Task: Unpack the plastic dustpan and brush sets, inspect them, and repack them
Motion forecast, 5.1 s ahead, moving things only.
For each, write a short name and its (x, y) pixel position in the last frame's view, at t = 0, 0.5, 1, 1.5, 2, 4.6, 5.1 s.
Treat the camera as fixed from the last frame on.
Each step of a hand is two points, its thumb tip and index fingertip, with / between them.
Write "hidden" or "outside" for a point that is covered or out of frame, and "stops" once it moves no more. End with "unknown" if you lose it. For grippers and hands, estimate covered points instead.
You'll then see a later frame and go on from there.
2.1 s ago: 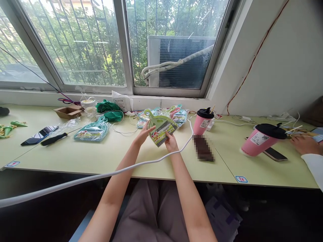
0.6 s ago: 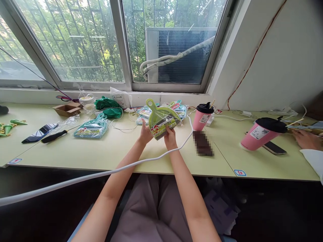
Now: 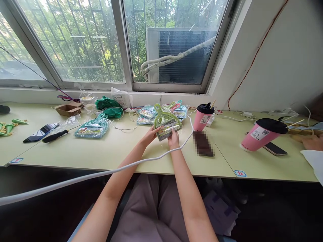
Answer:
bagged green dustpan and brush set: (166, 122) (166, 124) (165, 123) (162, 121) (163, 121) (166, 134) (165, 134)
left hand: (161, 127)/(162, 125) (163, 132)/(161, 127) (161, 130)/(160, 125) (160, 128)/(158, 123) (162, 130)/(161, 126) (153, 136)/(157, 127) (157, 140)/(160, 131)
right hand: (171, 128)/(172, 125) (170, 128)/(171, 126) (169, 128)/(170, 126) (167, 127)/(168, 125) (169, 128)/(169, 124) (180, 140)/(180, 142) (177, 143)/(180, 141)

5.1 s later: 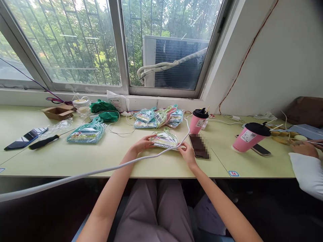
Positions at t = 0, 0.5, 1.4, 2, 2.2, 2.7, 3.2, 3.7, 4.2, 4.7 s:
bagged green dustpan and brush set: (165, 138) (166, 134) (167, 131) (166, 135) (165, 135) (166, 109) (160, 118) stops
teal dustpan: (87, 132) (87, 132) (87, 132) (87, 132) (87, 132) (87, 132) (87, 132) (88, 132) (149, 139) (151, 138)
teal hand brush: (88, 130) (88, 130) (88, 130) (88, 130) (88, 130) (88, 130) (88, 130) (90, 131) (149, 135) (151, 136)
clear plastic bag: (86, 134) (86, 134) (86, 134) (86, 134) (86, 134) (86, 134) (86, 134) (89, 133) (150, 141) (151, 140)
colorful printed label card: (84, 137) (84, 137) (84, 137) (84, 137) (84, 137) (84, 137) (84, 137) (86, 136) (148, 146) (150, 144)
left hand: (156, 144)/(158, 135) (156, 138)/(157, 134) (158, 136)/(157, 133) (156, 132)/(158, 130) (154, 130)/(156, 135) (132, 129)/(137, 129) (114, 135)/(107, 130) (94, 135)/(95, 137) (161, 139)/(159, 137) (146, 130)/(145, 132)
right hand: (176, 146)/(178, 145) (175, 147)/(176, 143) (177, 142)/(178, 143) (177, 135)/(173, 133) (176, 137)/(174, 136) (174, 111)/(173, 115) (153, 136)/(151, 127) (152, 137)/(149, 135) (156, 136)/(156, 132) (156, 137)/(156, 132)

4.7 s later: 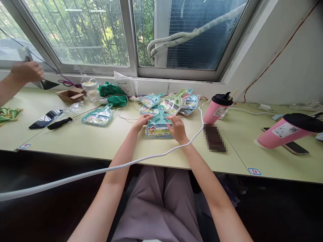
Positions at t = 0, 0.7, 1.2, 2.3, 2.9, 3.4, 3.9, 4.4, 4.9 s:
teal dustpan: (159, 125) (160, 124) (160, 124) (155, 125) (154, 123) (160, 125) (156, 122) (147, 119) (152, 120)
teal hand brush: (160, 123) (160, 122) (160, 122) (155, 123) (154, 121) (160, 123) (156, 120) (147, 117) (151, 117)
clear plastic bag: (159, 127) (159, 126) (159, 126) (154, 127) (153, 125) (160, 127) (156, 124) (148, 122) (151, 121)
colorful printed label card: (159, 132) (156, 131) (155, 131) (153, 132) (151, 131) (155, 133) (155, 129) (150, 125) (155, 126)
left hand: (155, 116)/(154, 118) (154, 117)/(153, 119) (154, 118)/(153, 119) (149, 117)/(150, 119) (148, 117)/(149, 119) (151, 118)/(152, 121) (147, 115)/(149, 117) (133, 116)/(135, 116) (137, 110)/(140, 112)
right hand: (166, 124)/(165, 119) (159, 133)/(160, 133) (161, 132)/(161, 131) (163, 130)/(161, 131) (161, 130)/(160, 132) (158, 132)/(155, 131) (165, 131)/(161, 131) (166, 131)/(162, 132) (159, 132)/(158, 134)

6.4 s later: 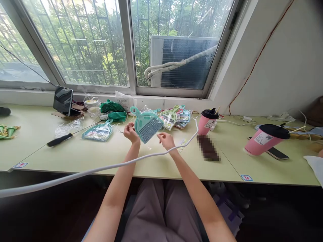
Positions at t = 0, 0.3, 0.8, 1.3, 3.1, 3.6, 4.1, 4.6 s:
teal dustpan: (147, 125) (148, 125) (152, 130) (170, 128) (148, 141) (146, 144) (146, 145) (143, 131)
teal hand brush: (148, 126) (150, 127) (154, 131) (171, 130) (183, 144) (180, 150) (182, 152) (173, 148)
clear plastic bag: (141, 120) (141, 119) (139, 121) (107, 128) stops
left hand: (129, 124)/(133, 124) (131, 124)/(135, 124) (128, 125)/(131, 123) (122, 122)/(118, 121) (144, 133)/(145, 132) (139, 126)/(140, 128) (145, 137)/(143, 135) (136, 123)/(135, 123)
right hand: (157, 134)/(158, 137) (154, 134)/(156, 136) (158, 135)/(162, 138) (172, 137)/(176, 141) (185, 128)/(182, 135) (187, 135)/(184, 136) (182, 143)/(182, 143) unknown

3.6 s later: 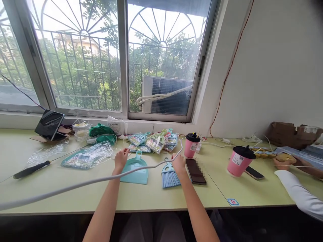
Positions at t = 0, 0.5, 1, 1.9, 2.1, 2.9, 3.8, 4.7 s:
teal dustpan: (135, 170) (135, 171) (132, 156) (144, 168) (147, 168) (149, 169) (150, 170) (143, 159)
teal hand brush: (170, 175) (172, 177) (163, 173) (144, 165) (147, 165) (149, 167) (150, 167) (144, 159)
left hand: (129, 150)/(130, 152) (134, 162)/(132, 160) (126, 147)/(125, 147) (147, 155)/(146, 153) (148, 156)/(146, 155) (150, 158)/(146, 160) (151, 158)/(146, 158) (137, 153)/(135, 154)
right hand: (175, 158)/(173, 160) (172, 167)/(172, 167) unknown

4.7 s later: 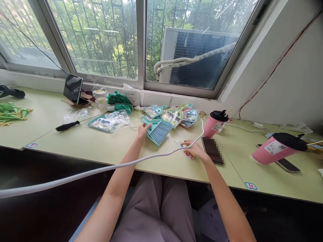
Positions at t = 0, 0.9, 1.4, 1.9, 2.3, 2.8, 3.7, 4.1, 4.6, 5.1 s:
teal dustpan: (158, 130) (151, 123) (156, 125) (164, 127) (162, 126) (164, 126) (166, 127) (159, 130) (165, 129) (171, 128)
teal hand brush: (158, 130) (153, 123) (157, 124) (164, 126) (162, 125) (163, 125) (165, 125) (158, 129) (164, 128) (170, 126)
clear plastic bag: (114, 121) (114, 121) (114, 121) (114, 121) (114, 121) (114, 121) (124, 131) (124, 131) (139, 118) (158, 115)
colorful printed label card: hidden (190, 156) (168, 125) (169, 129) (168, 129) (170, 128) (174, 129) (167, 132) (173, 131) (174, 128)
left hand: (152, 124)/(150, 125) (144, 120)/(144, 123) (149, 121)/(149, 125) (156, 123)/(155, 126) (154, 122)/(154, 124) (147, 121)/(153, 124) (135, 132)/(136, 128) (131, 129)/(132, 130) (147, 124)/(148, 125) (163, 124)/(165, 124)

